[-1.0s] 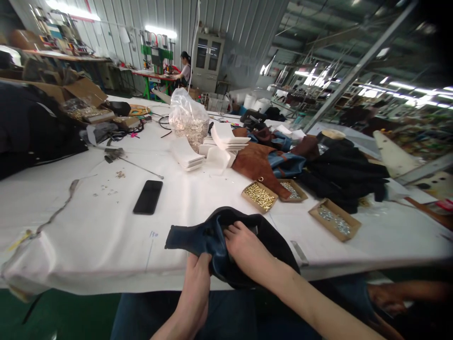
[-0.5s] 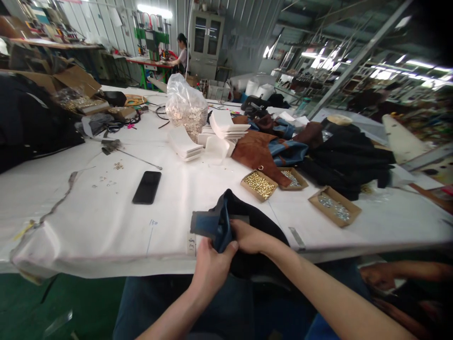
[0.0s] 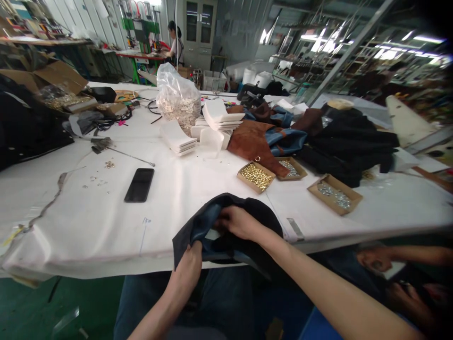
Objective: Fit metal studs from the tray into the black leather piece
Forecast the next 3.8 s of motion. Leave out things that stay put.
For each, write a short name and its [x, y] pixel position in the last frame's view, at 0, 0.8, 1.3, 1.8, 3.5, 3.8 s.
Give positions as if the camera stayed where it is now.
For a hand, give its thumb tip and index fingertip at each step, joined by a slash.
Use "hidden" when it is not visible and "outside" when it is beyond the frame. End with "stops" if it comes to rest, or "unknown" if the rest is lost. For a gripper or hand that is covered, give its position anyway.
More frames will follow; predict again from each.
black leather piece with blue lining: [228, 233] [228, 228] [224, 222] [223, 219] stops
right hand: [218, 225]/[213, 226] [220, 228]/[214, 226] [214, 227]/[211, 227] [209, 228]/[206, 228] [216, 220]/[217, 221] [216, 216]/[215, 219]

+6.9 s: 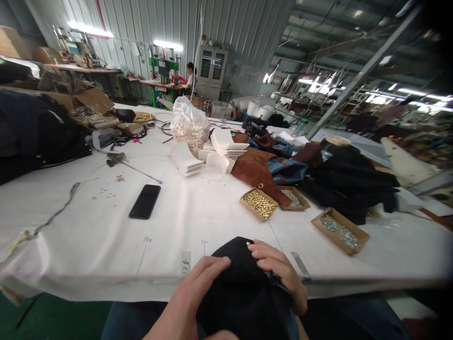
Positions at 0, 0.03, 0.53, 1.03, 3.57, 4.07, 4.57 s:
black leather piece with blue lining: [241, 291] [240, 290] [243, 288] [237, 281] [288, 330] [263, 304] [252, 293]
left hand: outside/[234, 263] [239, 338]/[232, 262] [238, 277]/[240, 263] [233, 331]/[225, 256] outside/[259, 290] unknown
right hand: [272, 269]/[262, 266] [272, 270]/[262, 267] [278, 285]/[272, 280] [271, 265]/[266, 270] unknown

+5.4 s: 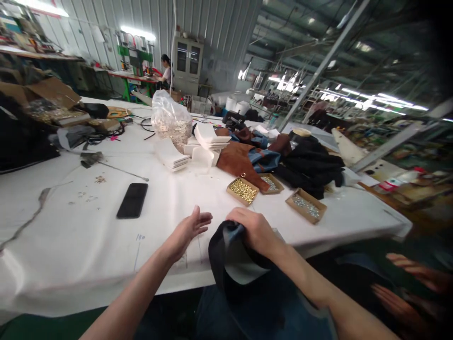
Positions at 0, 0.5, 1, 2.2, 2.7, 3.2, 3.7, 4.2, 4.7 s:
black leather piece with blue lining: [255, 288] [257, 276] [259, 273] hidden [270, 261] [261, 279] [249, 284] [245, 290] [239, 297]
small gold metal stud: hidden hidden hidden hidden hidden [251, 253] [244, 256] [242, 262] [236, 264]
left hand: [200, 205]/[214, 216] [252, 261]/[258, 236] [244, 237]/[252, 251] [258, 190]/[254, 190] [259, 229]/[252, 230] [251, 250]/[252, 254] [242, 255]/[249, 260] [236, 262]/[250, 267] [237, 261]/[239, 269]
right hand: [234, 223]/[228, 225] [287, 274]/[273, 258] [279, 252]/[269, 249] unknown

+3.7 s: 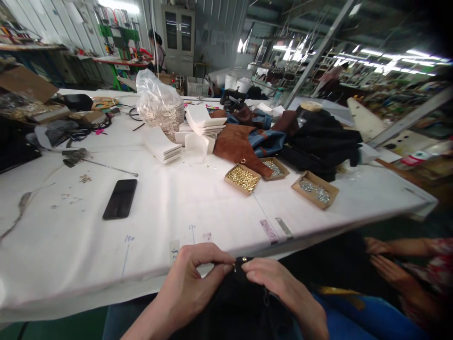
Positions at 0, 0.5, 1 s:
black leather piece with blue lining: [239, 304] [233, 315] [225, 323]
small gold metal stud: [234, 266] [229, 278] [223, 279]
left hand: [232, 264]/[241, 271] [222, 277]/[239, 286] [223, 276]/[226, 285]
right hand: [266, 286]/[248, 279] [262, 297]/[244, 287] [252, 296]/[235, 290]

